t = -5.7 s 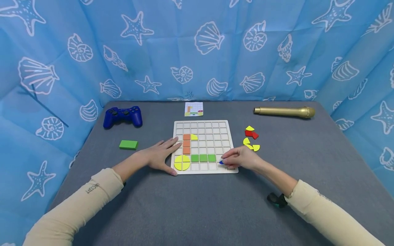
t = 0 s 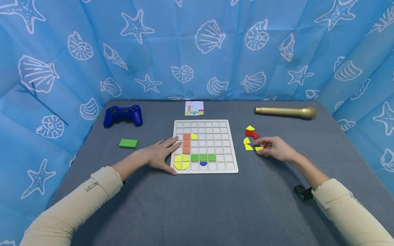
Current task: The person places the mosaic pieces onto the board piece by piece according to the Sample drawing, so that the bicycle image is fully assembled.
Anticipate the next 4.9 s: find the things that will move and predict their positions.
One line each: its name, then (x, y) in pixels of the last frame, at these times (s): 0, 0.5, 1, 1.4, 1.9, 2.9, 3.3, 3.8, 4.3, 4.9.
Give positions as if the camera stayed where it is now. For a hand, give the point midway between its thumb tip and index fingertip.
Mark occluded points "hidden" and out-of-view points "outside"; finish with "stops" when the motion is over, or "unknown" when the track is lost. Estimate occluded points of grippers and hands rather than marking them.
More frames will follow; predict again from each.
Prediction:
yellow quarter-circle mosaic piece: (259, 148) (252, 147) (234, 147) (224, 152) (220, 155) (221, 157) stops
right hand: (259, 149) (254, 145) (238, 147) (227, 152) (224, 154) (217, 148) (218, 150) (218, 148) (233, 132) (250, 135)

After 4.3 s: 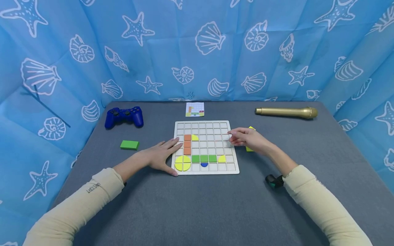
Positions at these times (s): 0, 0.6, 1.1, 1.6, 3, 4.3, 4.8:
yellow quarter-circle mosaic piece: (249, 150) (249, 150) (248, 149) (246, 150) (249, 148) (228, 163) (224, 166)
right hand: (234, 133) (251, 135) (251, 144) (248, 150) (251, 149) (233, 163) (229, 167)

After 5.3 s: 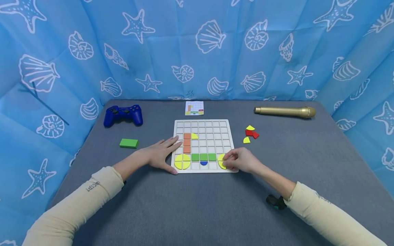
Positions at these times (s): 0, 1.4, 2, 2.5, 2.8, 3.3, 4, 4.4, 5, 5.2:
right hand: (228, 163) (228, 160) (240, 146) (253, 135) (258, 131) (254, 128) (244, 127) (246, 130) (248, 141) (248, 141)

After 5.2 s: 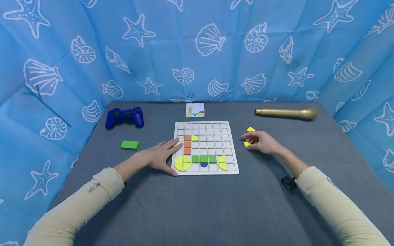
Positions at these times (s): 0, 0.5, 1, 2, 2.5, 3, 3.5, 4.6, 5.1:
yellow quarter-circle mosaic piece: (247, 144) (243, 146) (234, 153) (229, 158) stops
right hand: (249, 143) (245, 145) (237, 151) (231, 154) (232, 152) (241, 143) (259, 125) (254, 127) (254, 127)

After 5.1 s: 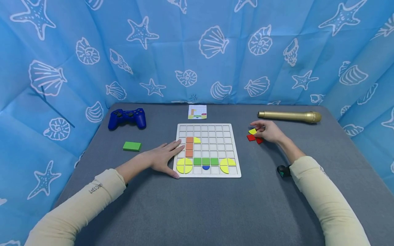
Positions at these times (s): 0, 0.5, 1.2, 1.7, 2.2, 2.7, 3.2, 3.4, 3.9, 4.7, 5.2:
yellow quarter-circle mosaic piece: (252, 131) (252, 131) (243, 142) (238, 154) (234, 163) (233, 168) stops
right hand: (257, 130) (257, 130) (248, 140) (243, 152) (240, 162) (238, 167) (237, 167) (238, 166) (238, 163) (238, 162) (242, 158)

